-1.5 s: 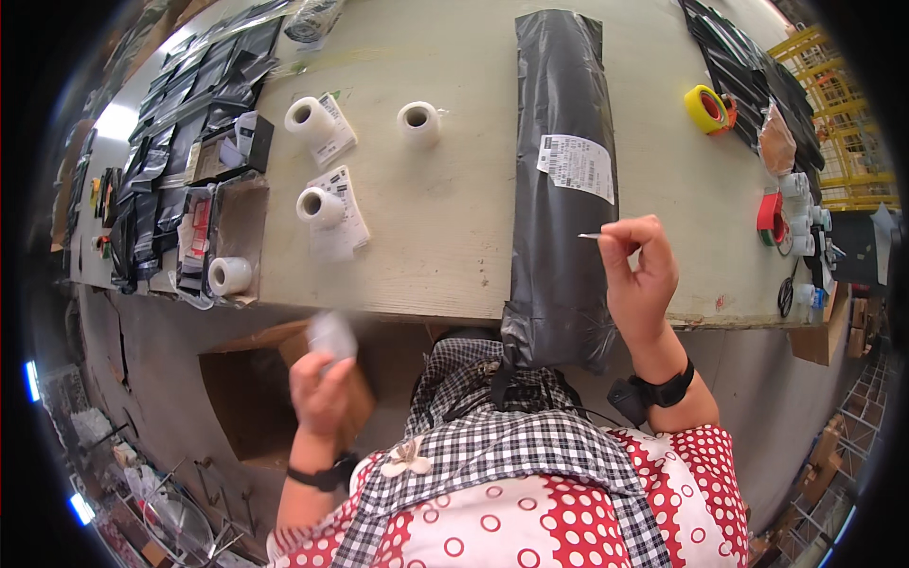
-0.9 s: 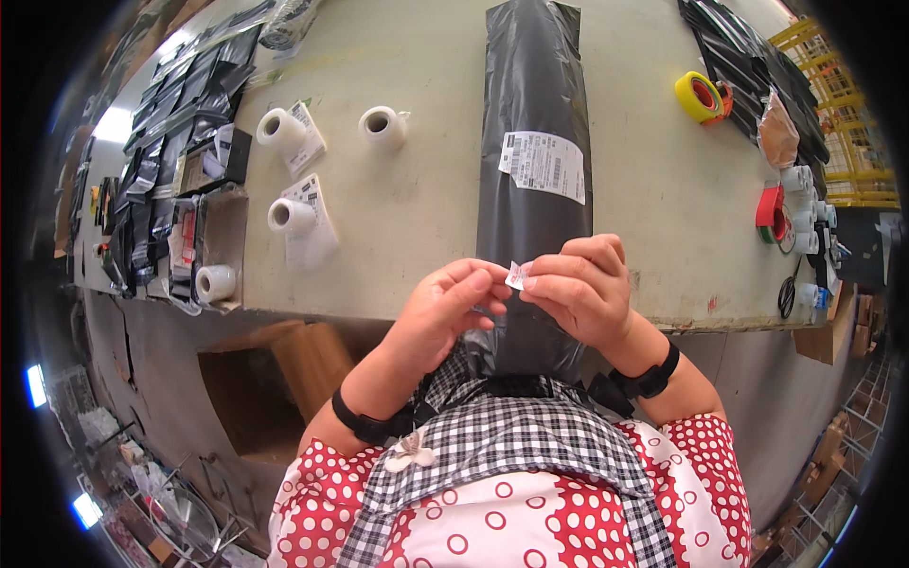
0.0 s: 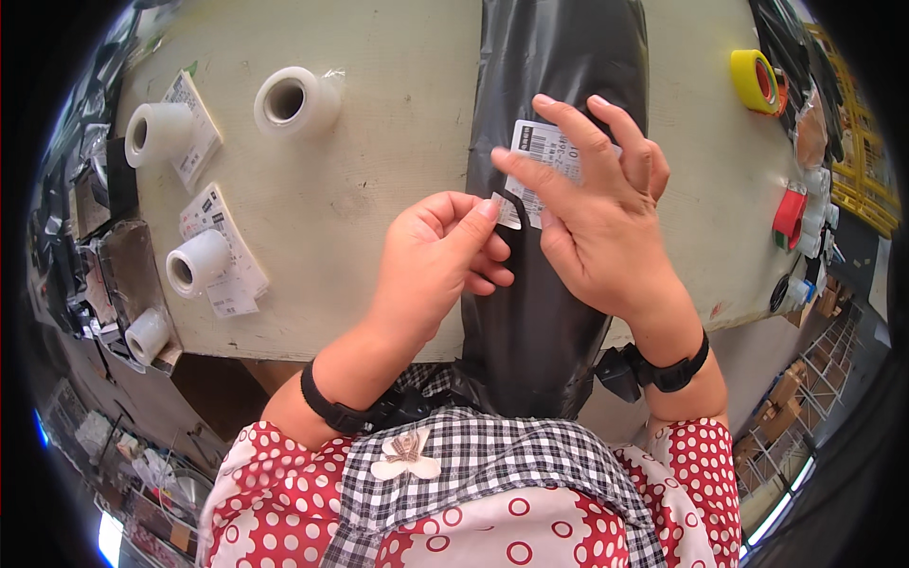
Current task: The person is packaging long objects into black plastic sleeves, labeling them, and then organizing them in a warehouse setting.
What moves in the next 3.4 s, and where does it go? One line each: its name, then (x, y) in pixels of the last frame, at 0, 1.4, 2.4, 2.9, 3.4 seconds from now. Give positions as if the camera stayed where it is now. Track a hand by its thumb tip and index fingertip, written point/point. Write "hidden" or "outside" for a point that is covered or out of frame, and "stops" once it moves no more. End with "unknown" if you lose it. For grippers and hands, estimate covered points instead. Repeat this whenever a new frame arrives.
left hand: (488, 196)/(494, 218) (505, 200)/(511, 223) (504, 202)/(510, 225) (518, 209)/(515, 226) (518, 204)/(519, 225)
right hand: (566, 212)/(520, 168) (566, 231)/(527, 154) (559, 233)/(522, 155) (550, 236)/(523, 155) (556, 230)/(525, 154)

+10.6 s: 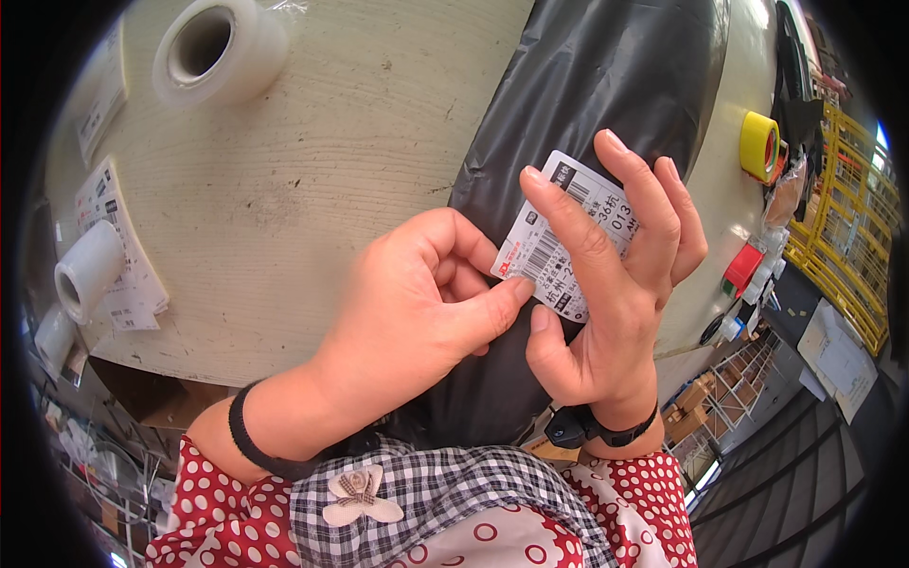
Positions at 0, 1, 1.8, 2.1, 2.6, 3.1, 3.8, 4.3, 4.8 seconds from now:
long black plastic package: (571, 224) (572, 223) (585, 236) (592, 219) (583, 198) (632, 237) (638, 250) (662, 289) (662, 289)
orange dispenser with yellow tape: (763, 148) (763, 148) (763, 148) (763, 148) (763, 148) (743, 119) (704, 417) (620, 499) (541, 443)
left hand: (526, 282)/(494, 272) (525, 237)/(489, 245) (534, 352)/(561, 268) (564, 334)/(611, 229) (483, 379)/(480, 316) (553, 370)/(588, 349) (553, 401)/(585, 324) (617, 380)/(593, 382) (587, 421)/(576, 416)
right hand: (557, 315)/(548, 195) (565, 303)/(580, 174) (597, 298)/(650, 215) (570, 355)/(625, 292) (672, 289)/(699, 275) (727, 109)/(729, 136) (667, 373)/(668, 330) (567, 489)/(627, 480) (518, 479)/(591, 474)

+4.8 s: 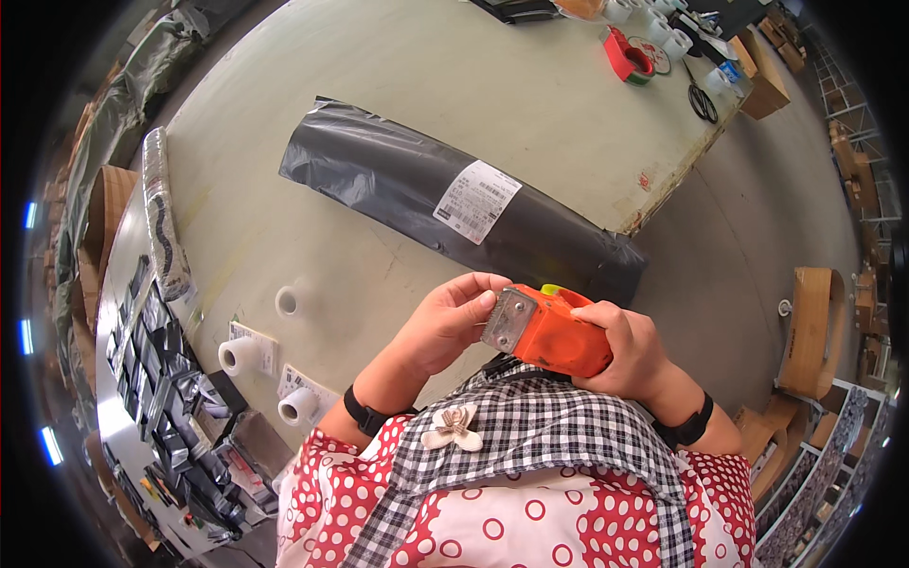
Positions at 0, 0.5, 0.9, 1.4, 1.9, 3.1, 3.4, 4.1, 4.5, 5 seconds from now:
long black plastic package: (469, 196) (469, 196) (469, 196) (469, 196) (469, 196) (463, 194) (461, 183) (481, 177) (482, 181) (469, 205)
orange dispenser with yellow tape: (550, 329) (536, 333) (542, 331) (604, 322) (563, 311) (529, 292) (536, 282) (529, 185) (607, 209) (605, 106)
left hand: (492, 289)/(505, 293) (490, 292)/(499, 298) (490, 303)/(497, 307) (529, 302)/(533, 310) (423, 246)/(423, 248) (438, 202)/(416, 176) (516, 190)/(498, 152) (536, 175)/(516, 144) (542, 181)/(520, 152) (575, 228)/(561, 174)
right hand: (573, 369)/(582, 314) (560, 371)/(570, 318) (567, 370)/(573, 313) (628, 355)/(621, 295) (583, 354)/(588, 290) (551, 333)/(551, 272) (555, 323)/(554, 255) (501, 188)/(527, 170) (568, 221)/(595, 203) (613, 75)/(612, 96)

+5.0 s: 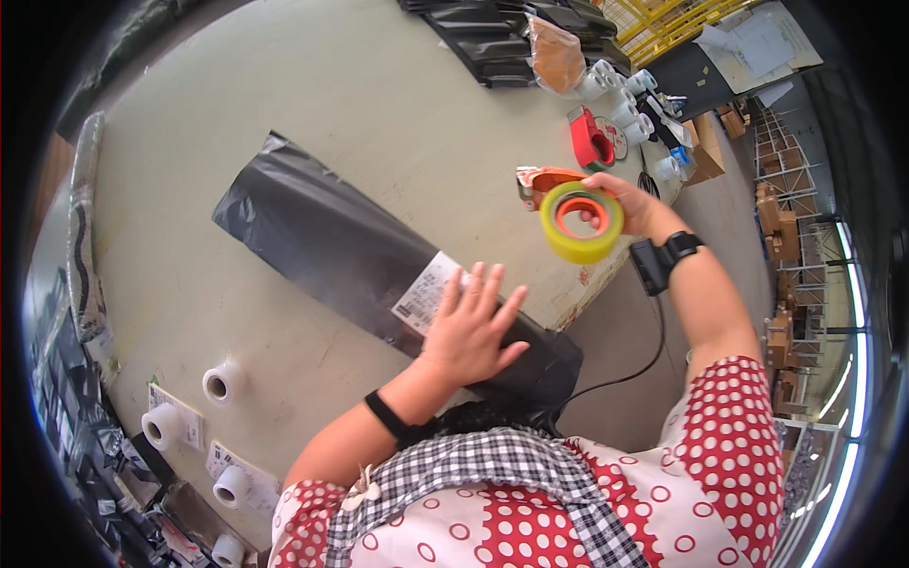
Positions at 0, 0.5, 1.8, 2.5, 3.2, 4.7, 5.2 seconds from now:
long black plastic package: (405, 280) (379, 318) (379, 318) (379, 318) (379, 318) (404, 366) (409, 358)
red dispenser with green tape: (591, 141) (582, 129) (565, 499) (566, 429) (484, 374) (568, 341) (601, 228)
left hand: (521, 338)/(518, 283) (434, 379)/(388, 383) (505, 510)/(516, 483) (433, 505)/(440, 499) (430, 460)/(438, 432) (471, 432)/(511, 396) (562, 411)/(528, 396)
right hand: (591, 182)/(580, 199) (568, 142)/(589, 128) (596, 483)/(573, 465) (596, 419)/(573, 411) (478, 377)/(476, 359) (545, 351)/(573, 324) (593, 248)/(598, 234)

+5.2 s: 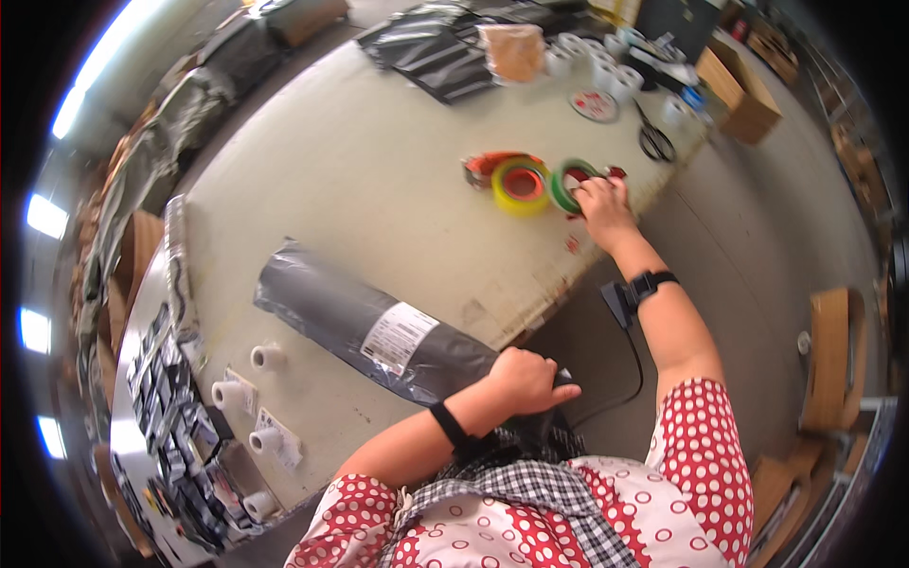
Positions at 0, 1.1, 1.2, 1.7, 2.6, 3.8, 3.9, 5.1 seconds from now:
long black plastic package: (401, 341) (307, 264) (307, 264) (307, 264) hidden hidden hidden hidden
left hand: (572, 395)/(538, 381) (351, 339)/(320, 322) (431, 340)/(418, 319) (690, 282)/(687, 264) (754, 140)/(754, 139) (607, 50)/(609, 50) (609, 53)/(610, 52) (540, 16)/(539, 19)
right hand: (584, 212)/(579, 194) (566, 398)/(571, 372) (629, 397)/(636, 385) (717, 326)/(713, 322) (776, 287)/(775, 289) (674, 1)/(675, 4) outside/(663, 2) outside

